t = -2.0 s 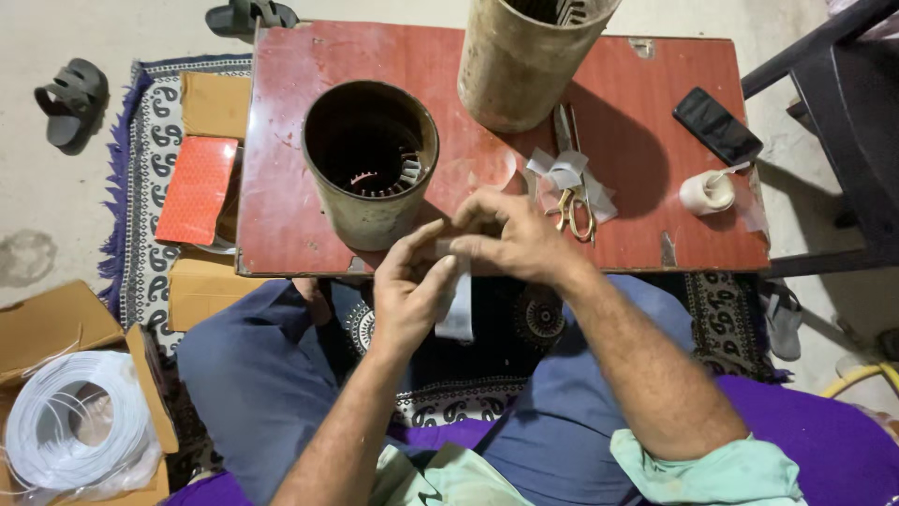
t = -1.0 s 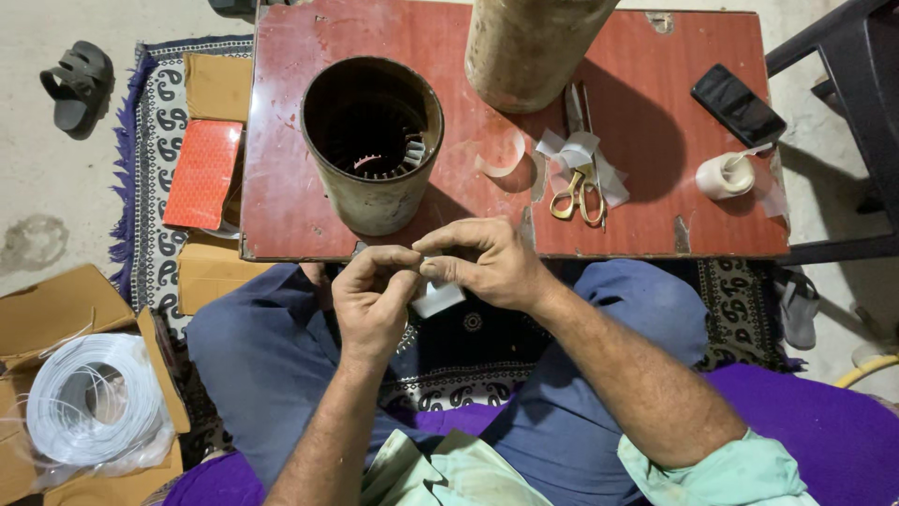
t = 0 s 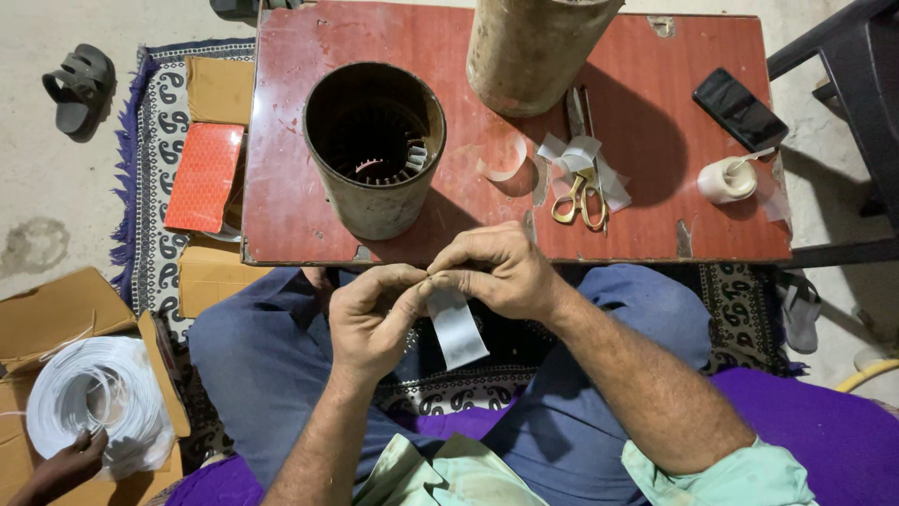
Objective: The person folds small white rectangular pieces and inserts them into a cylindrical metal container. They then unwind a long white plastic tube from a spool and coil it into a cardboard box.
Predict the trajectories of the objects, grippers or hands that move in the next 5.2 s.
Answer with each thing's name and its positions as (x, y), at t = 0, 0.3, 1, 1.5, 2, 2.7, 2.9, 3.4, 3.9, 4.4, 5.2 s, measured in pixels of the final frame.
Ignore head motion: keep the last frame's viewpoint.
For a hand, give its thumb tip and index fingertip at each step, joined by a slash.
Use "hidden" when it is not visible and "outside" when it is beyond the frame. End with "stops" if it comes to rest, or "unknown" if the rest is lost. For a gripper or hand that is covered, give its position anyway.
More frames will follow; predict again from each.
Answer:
white translucent insulation strip: (455, 325) (448, 334) (438, 314) (452, 307) (455, 289) (433, 248) (451, 252) (455, 302) (450, 293) (464, 311) (462, 324)
left hand: (426, 288)/(423, 280) (432, 292)/(430, 289) (410, 277)/(416, 278) (433, 300)/(441, 298) (448, 289)/(446, 288) (418, 275)/(417, 262) (444, 300)/(444, 284) (425, 265)/(424, 248) (429, 274)/(433, 264) (437, 273)/(437, 260) (440, 267)/(432, 271)
right hand: (438, 278)/(437, 272) (446, 285)/(437, 279) (464, 253)/(452, 241) (453, 293)/(449, 285) (456, 281)/(448, 275) (469, 228)/(466, 223) (458, 246)/(455, 235) (448, 278)/(437, 251) (450, 265)/(439, 257) (454, 262)/(447, 254) (450, 269)/(452, 260)

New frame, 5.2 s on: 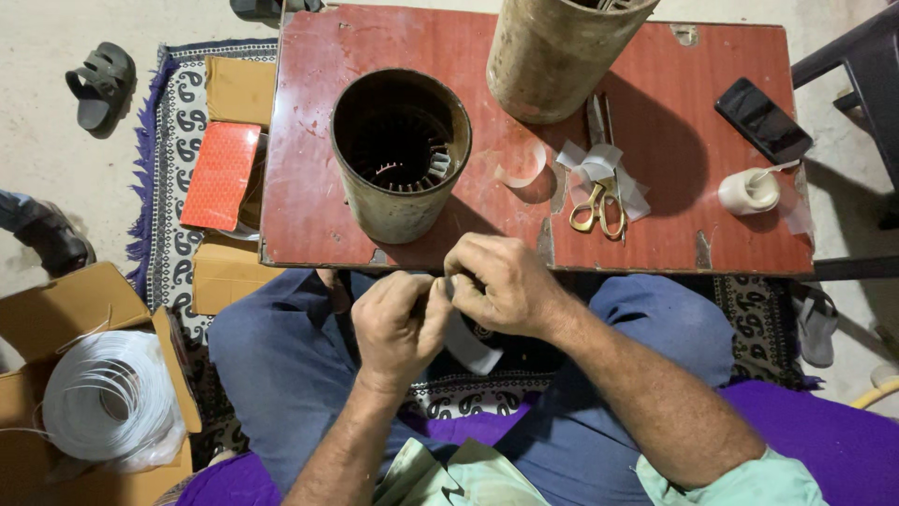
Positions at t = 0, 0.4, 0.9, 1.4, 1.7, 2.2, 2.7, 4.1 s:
white translucent insulation strip: (468, 342) (448, 337) (458, 319) (459, 285) (429, 257) (451, 264) (429, 260) hidden
left hand: (445, 280)/(437, 284) (445, 288)/(452, 289) (452, 302)/(458, 297) (449, 277)/(445, 290) (418, 267)/(428, 265) (446, 268)/(448, 260) (420, 263)/(425, 248) (368, 237)/(369, 226)
right hand: (456, 282)/(458, 272) (473, 294)/(457, 275) (466, 295)/(458, 286) (479, 264)/(475, 258) (470, 260)/(459, 239) (460, 277)/(454, 238) (445, 265)/(420, 243) (473, 157)/(469, 149)

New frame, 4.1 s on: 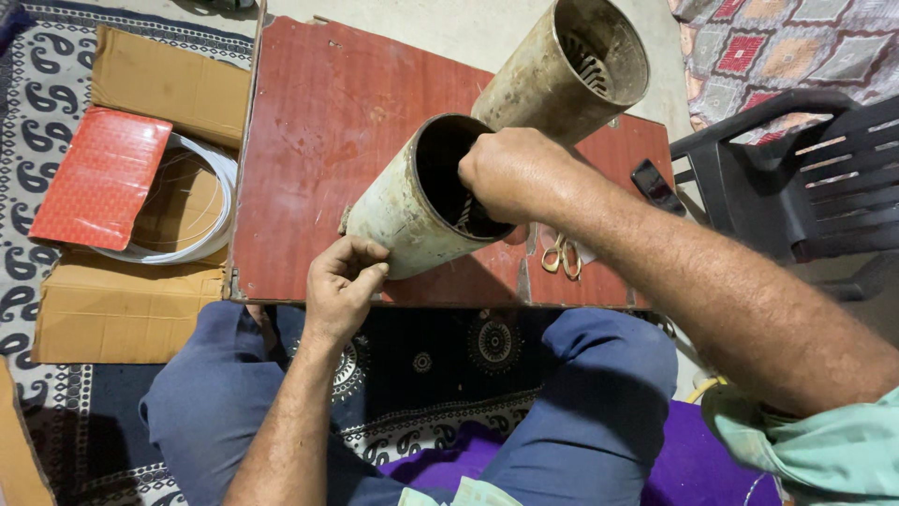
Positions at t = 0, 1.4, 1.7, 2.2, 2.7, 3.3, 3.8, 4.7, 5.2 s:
left hand: (382, 265)/(383, 255) (373, 267)/(373, 260) (372, 268)/(372, 259) (369, 268)/(368, 259) (369, 268)/(369, 258) (365, 269)/(365, 259) stops
right hand: (507, 206)/(500, 198) (499, 186)/(499, 179) (513, 194)/(523, 181) (519, 231)/(507, 193) (498, 194)/(491, 175) (501, 189)/(490, 181) (501, 188)/(493, 176) (496, 200)/(474, 180) (482, 195)/(464, 181)

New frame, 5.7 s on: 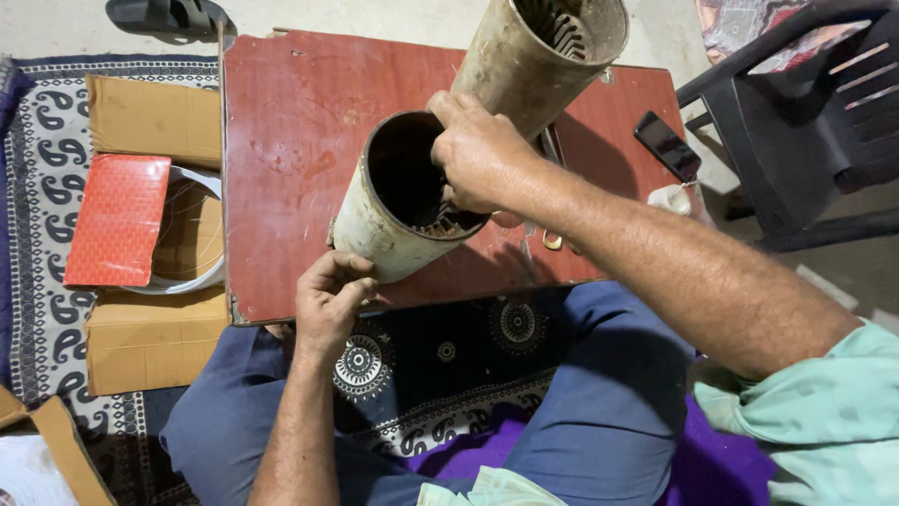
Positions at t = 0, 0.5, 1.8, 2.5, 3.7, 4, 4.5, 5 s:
white translucent insulation strip: hidden hidden (498, 189) (525, 163) (498, 300) (490, 348) (494, 366) (511, 379)
left hand: (367, 278)/(367, 268) (359, 276)/(358, 263) (498, 341)/(490, 332) (484, 298)/(478, 303) (511, 351)/(511, 340) (465, 310)/(465, 288) (457, 331)/(467, 321) (479, 342)/(471, 318)
right hand: (452, 198)/(450, 175) (477, 159)/(468, 146) (489, 211)/(512, 204) (520, 177)/(524, 174) (492, 280)/(486, 262) (485, 318)/(472, 274) (480, 324)/(462, 310) (497, 327)/(487, 311)

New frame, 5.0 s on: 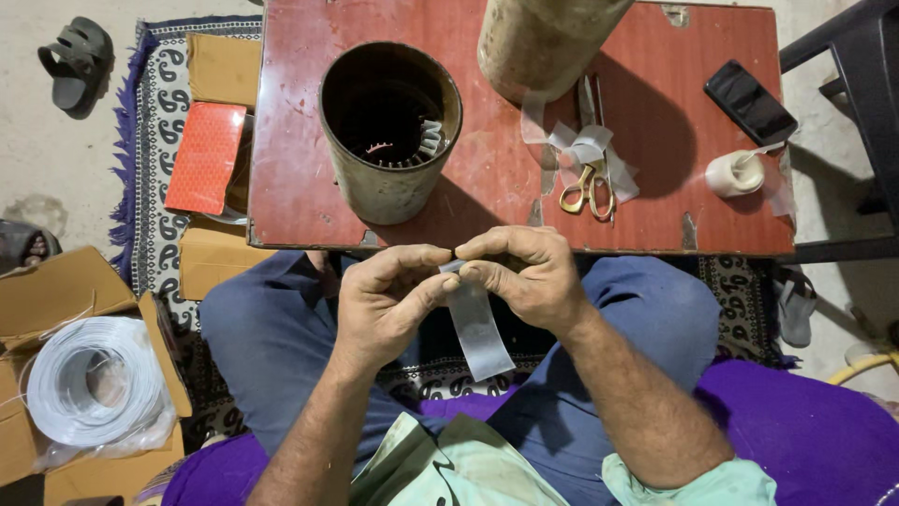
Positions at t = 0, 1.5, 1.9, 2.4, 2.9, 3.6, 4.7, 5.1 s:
white translucent insulation strip: (476, 323) (440, 313) (438, 308) (468, 301) (439, 275) (456, 265) (455, 303) (459, 302)
left hand: (447, 282)/(445, 259) (431, 270)/(437, 277) (432, 289)/(442, 302) (453, 288)/(450, 305) (439, 269)/(421, 289) (415, 265)/(391, 227) (433, 261)/(435, 247) (437, 259)/(439, 246)
right hand: (470, 271)/(464, 254) (459, 271)/(445, 253) (452, 290)/(454, 284) (453, 274)/(450, 269) (451, 268)/(455, 263) (464, 243)/(456, 235) (455, 251)/(449, 237) (459, 251)/(456, 238)

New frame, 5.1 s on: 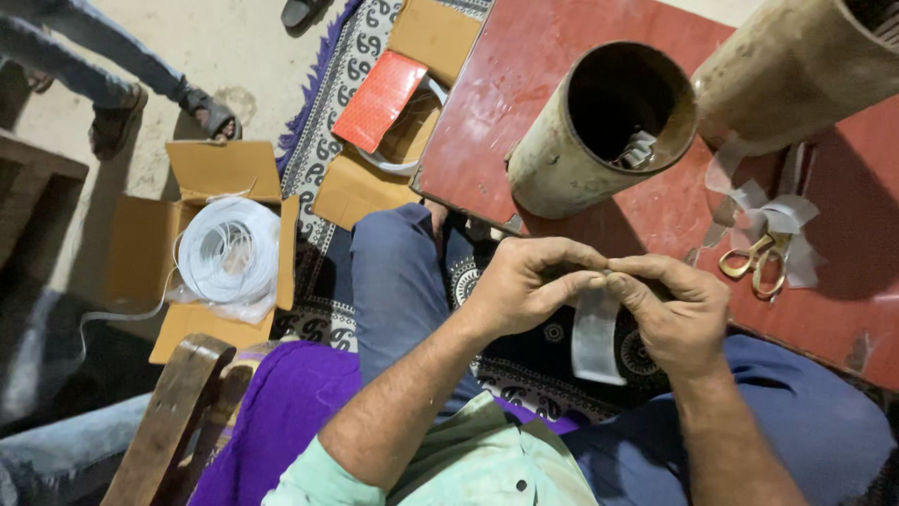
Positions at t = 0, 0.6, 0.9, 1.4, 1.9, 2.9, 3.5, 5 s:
white translucent insulation strip: (596, 330) (597, 326) (594, 342) (595, 316) (579, 326) (606, 250) (612, 270) hidden
left hand: (595, 278)/(600, 265) (606, 284)/(605, 280) (619, 277)/(600, 277) (607, 276)/(610, 287) (603, 295)/(595, 294) (604, 249)/(602, 243) (590, 264)/(595, 254) (475, 240)/(485, 232)
right hand: (615, 279)/(616, 264) (621, 284)/(613, 271) (626, 275)/(624, 266) (626, 307)/(622, 271) (619, 297)/(617, 285) (654, 249)/(649, 218) (628, 268)/(621, 252) (575, 161)/(570, 129)

